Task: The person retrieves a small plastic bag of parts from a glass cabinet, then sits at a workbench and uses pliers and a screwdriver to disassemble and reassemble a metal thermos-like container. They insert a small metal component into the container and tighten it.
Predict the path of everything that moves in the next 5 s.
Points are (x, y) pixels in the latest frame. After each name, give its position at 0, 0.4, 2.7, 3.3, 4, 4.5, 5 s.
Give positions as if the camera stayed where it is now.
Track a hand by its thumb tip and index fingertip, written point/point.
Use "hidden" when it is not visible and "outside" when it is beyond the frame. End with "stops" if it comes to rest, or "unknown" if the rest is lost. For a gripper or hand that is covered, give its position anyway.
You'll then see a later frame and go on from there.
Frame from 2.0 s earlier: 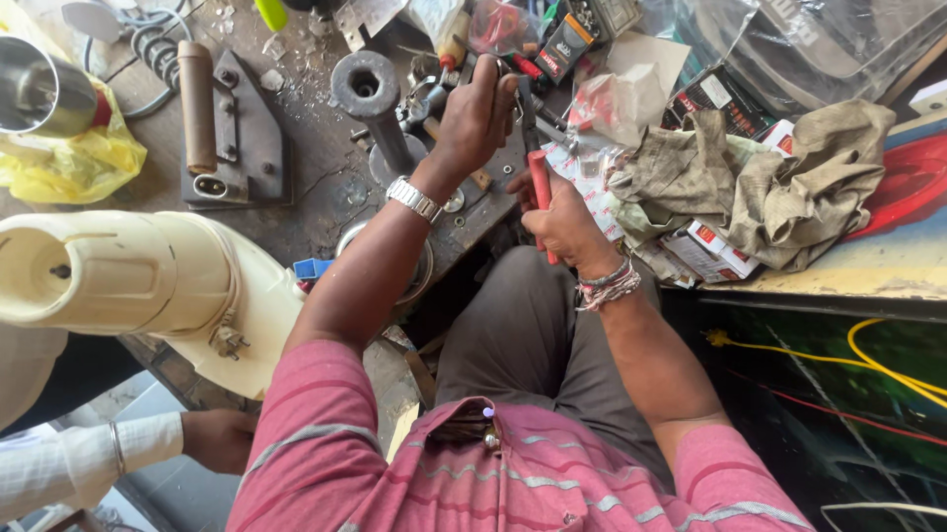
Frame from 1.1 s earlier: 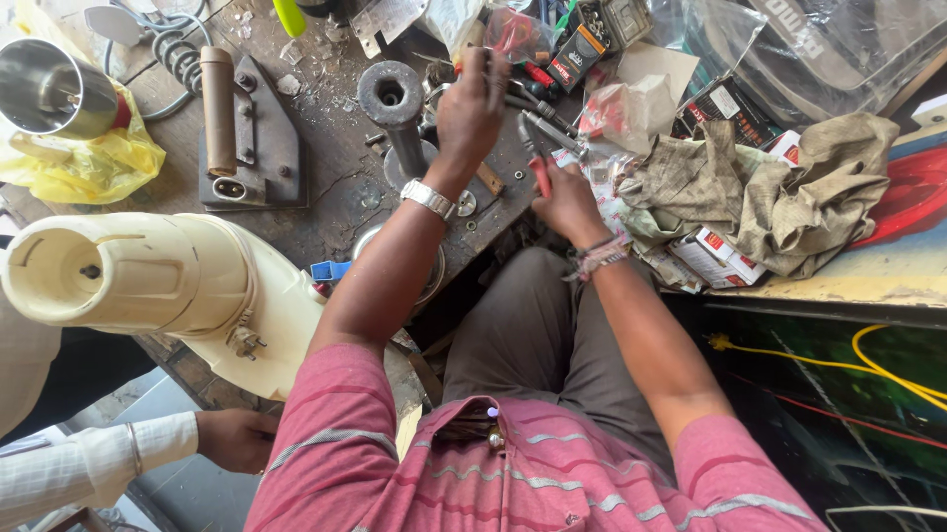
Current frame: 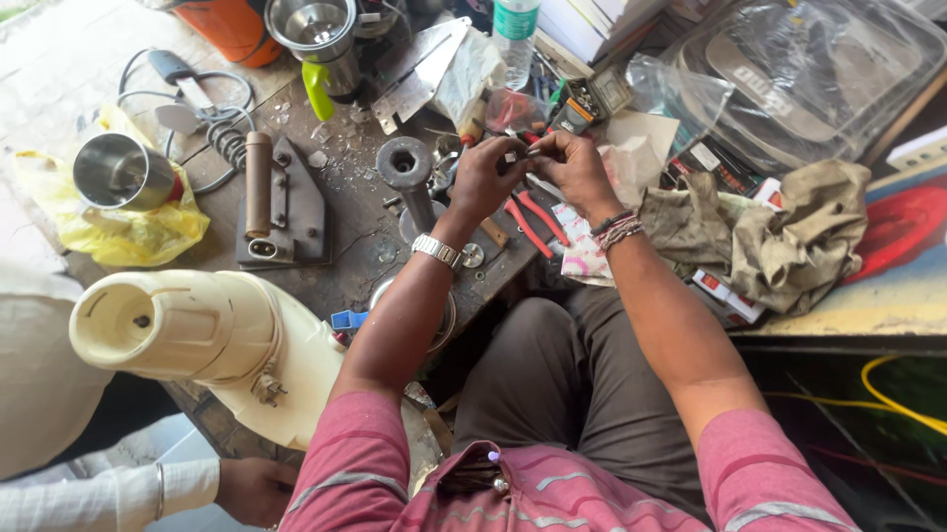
small metal washer: (479, 275) (479, 275) (479, 275) (479, 275) (477, 281) (501, 236) (539, 162)
left hand: (529, 163)/(522, 146) (504, 148)/(508, 122) unknown
right hand: (530, 156)/(532, 148) (519, 150)/(511, 143) (505, 253)/(505, 245) (505, 240)/(502, 234) (475, 287)/(487, 278) (508, 212)/(511, 202) (535, 169)/(538, 153)

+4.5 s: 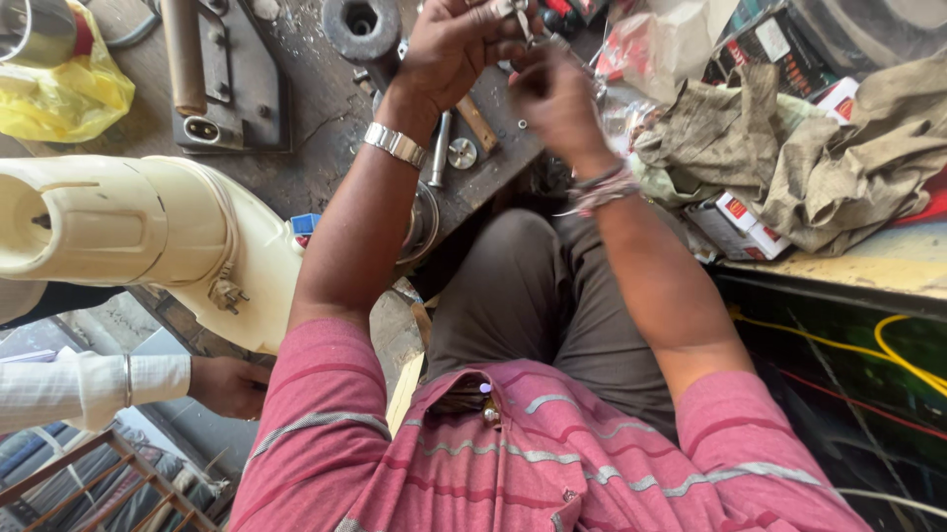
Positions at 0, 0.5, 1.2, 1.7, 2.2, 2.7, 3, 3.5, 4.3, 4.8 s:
metal mixer blade with shaft: (518, 12) (522, 28) (532, 36) (527, 25) (519, 26) (507, 28) (498, 30) (529, 168) hidden hidden
steel mixer jar with blue handle: (417, 223) (417, 223) (417, 223) (417, 223) (417, 223) (401, 236) (399, 234) (618, 80) (558, 97) (562, 100)
small metal washer: (499, 123) (548, 25) hidden hidden hidden hidden hidden hidden hidden hidden
left hand: (494, 4)/outside (506, 26)/(527, 5) (518, 37)/(540, 15) (508, 27)/(529, 6) (484, 26)/(504, 38) unknown
right hand: (512, 94)/(516, 81) (550, 36)/(557, 10) (540, 49)/outside (574, 44)/outside (477, 183)/(466, 154) (380, 265)/(373, 199) (378, 255)/(371, 192) (619, 74)/(571, 55) (660, 65)/(597, 39) (653, 62)/(599, 41)

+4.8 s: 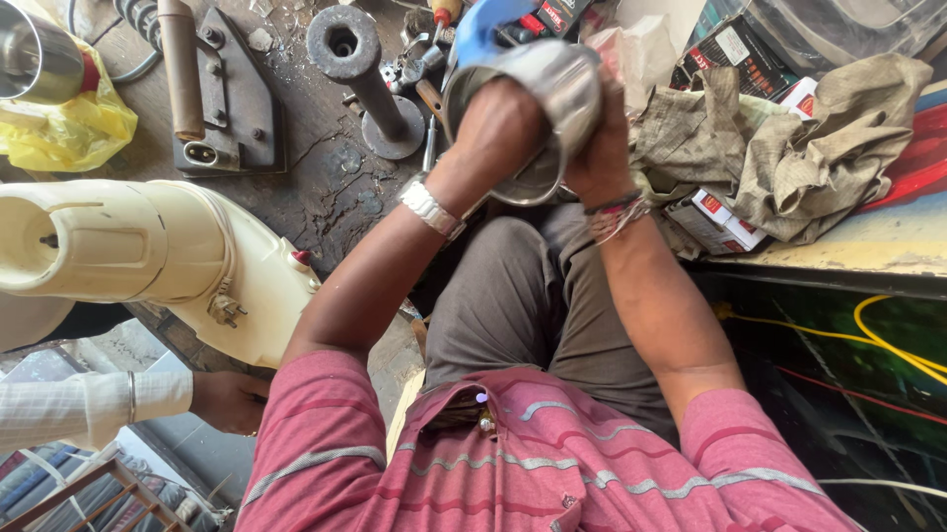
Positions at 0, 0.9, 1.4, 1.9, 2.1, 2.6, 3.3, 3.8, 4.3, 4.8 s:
metal mixer blade with shaft: hidden (564, 96) (556, 91) hidden hidden hidden (429, 202) (388, 142) (388, 169) (394, 158)
steel mixer jar with blue handle: (540, 111) (574, 112) (550, 103) (532, 88) (518, 120) (497, 146) (555, 130) (399, 207) (400, 225) (400, 225)
left hand: (547, 110)/(545, 102) (532, 68)/(528, 37) (529, 68)/(525, 44) (544, 102)/(546, 91) (543, 123)/(546, 86) (510, 133)/(528, 96) (428, 215)/(421, 190) (381, 157)/(371, 129) (383, 177)/(372, 152) (390, 171)/(382, 144)
right hand: (621, 70)/(570, 54) (611, 68)/(567, 48) (614, 71)/(566, 43) (611, 71)/(582, 40) (552, 136)/(608, 35) (543, 144)/(596, 47) (610, 111)/(651, 53) (376, 255)/(360, 209) (448, 22)/(432, 12) (434, 19)/(431, 15)

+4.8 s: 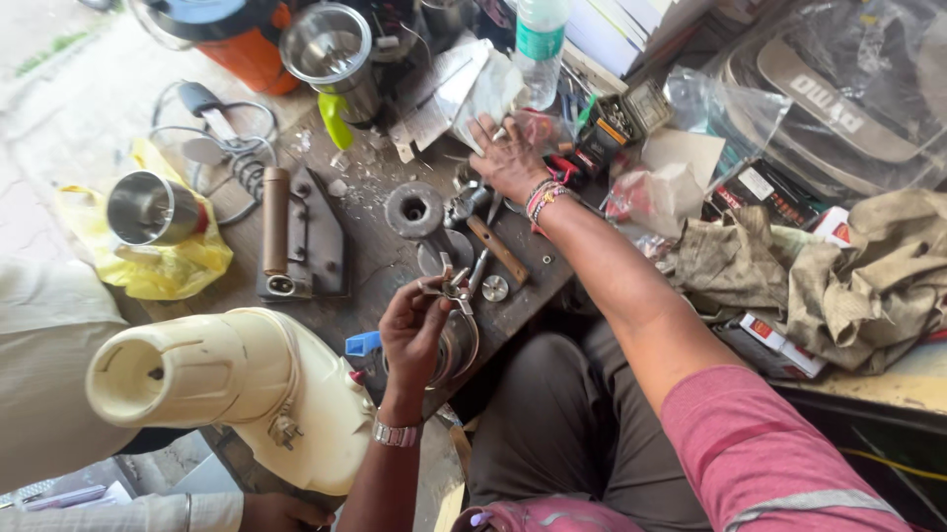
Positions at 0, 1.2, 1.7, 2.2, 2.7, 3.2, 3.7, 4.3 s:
metal mixer blade with shaft: (450, 290) (500, 189) (504, 189) (504, 188) (501, 190) (499, 188) (507, 184) (506, 194)
small oil bottle with red nozzle: hidden (567, 177) (544, 180) (559, 175) (560, 175) (549, 208) (523, 236) (523, 236)
left hand: (446, 302)/(440, 278) (508, 201)/(501, 178) (506, 200)/(499, 179) (507, 200)/(499, 179) (506, 204)/(496, 182) (503, 205)/(491, 181) (493, 197)/(504, 183) (494, 210)/(500, 168)
right hand: (482, 164)/(479, 160) (582, 165)/(576, 140) (547, 165)/(559, 150) (554, 159)/(564, 144) (562, 161)/(567, 144) (534, 220)/(548, 187) (450, 357)/(460, 311) (427, 358)/(422, 316)

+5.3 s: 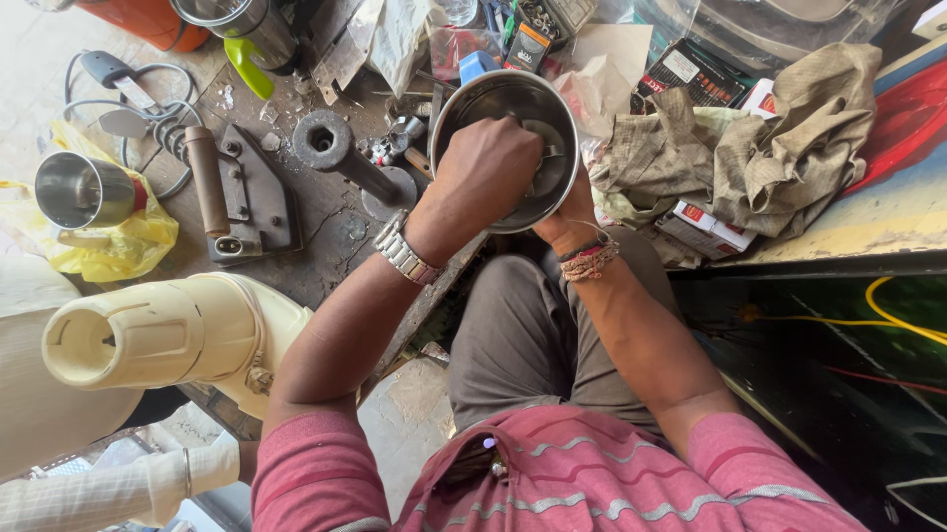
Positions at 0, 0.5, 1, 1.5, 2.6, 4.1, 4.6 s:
steel mixer jar with blue handle: (507, 148) (501, 161) (473, 187) (439, 183) (408, 271) (424, 260) (421, 265)
left hand: (520, 162)/(516, 163) (512, 172)/(516, 166) (476, 195)/(491, 171) (436, 157)/(466, 141) (410, 262)/(407, 231) (450, 248)/(446, 215) (427, 252)/(436, 219)
right hand: (562, 136)/(536, 121) (574, 135)/(539, 123) (543, 152)/(506, 165) (537, 136)/(545, 163) (485, 190)/(481, 185) (445, 226)/(440, 227) (442, 235)/(442, 236)

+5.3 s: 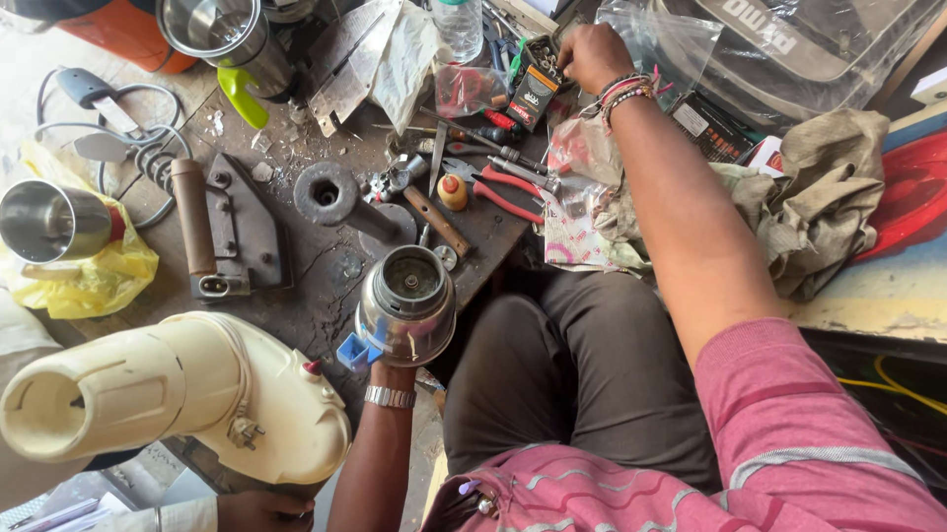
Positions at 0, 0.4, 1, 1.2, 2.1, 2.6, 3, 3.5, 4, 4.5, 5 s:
steel mixer jar with blue handle: (407, 304) (404, 307) (405, 306) (403, 306) (407, 309) (420, 300) (431, 293) (416, 314) (427, 297) (435, 296) (440, 293)
left hand: (392, 299)/(406, 265) (394, 300)/(404, 266) (397, 299)/(403, 263) (398, 305)/(401, 265) (387, 272)/(418, 260) (405, 280)/(419, 256) (436, 300)/(428, 247) (405, 300)/(418, 270) (412, 277)/(443, 252) (427, 279)/(439, 236) (435, 276)/(444, 230)
right hand: (561, 70)/(556, 59) (541, 49)/(540, 37) (547, 60)/(546, 50) (547, 57)/(544, 47) (558, 48)/(556, 42) (557, 49)/(553, 46) (490, 191)/(484, 187) (565, 46)/(563, 43) (516, 97)/(519, 100) (459, 281)/(446, 276) (471, 277)/(454, 271)

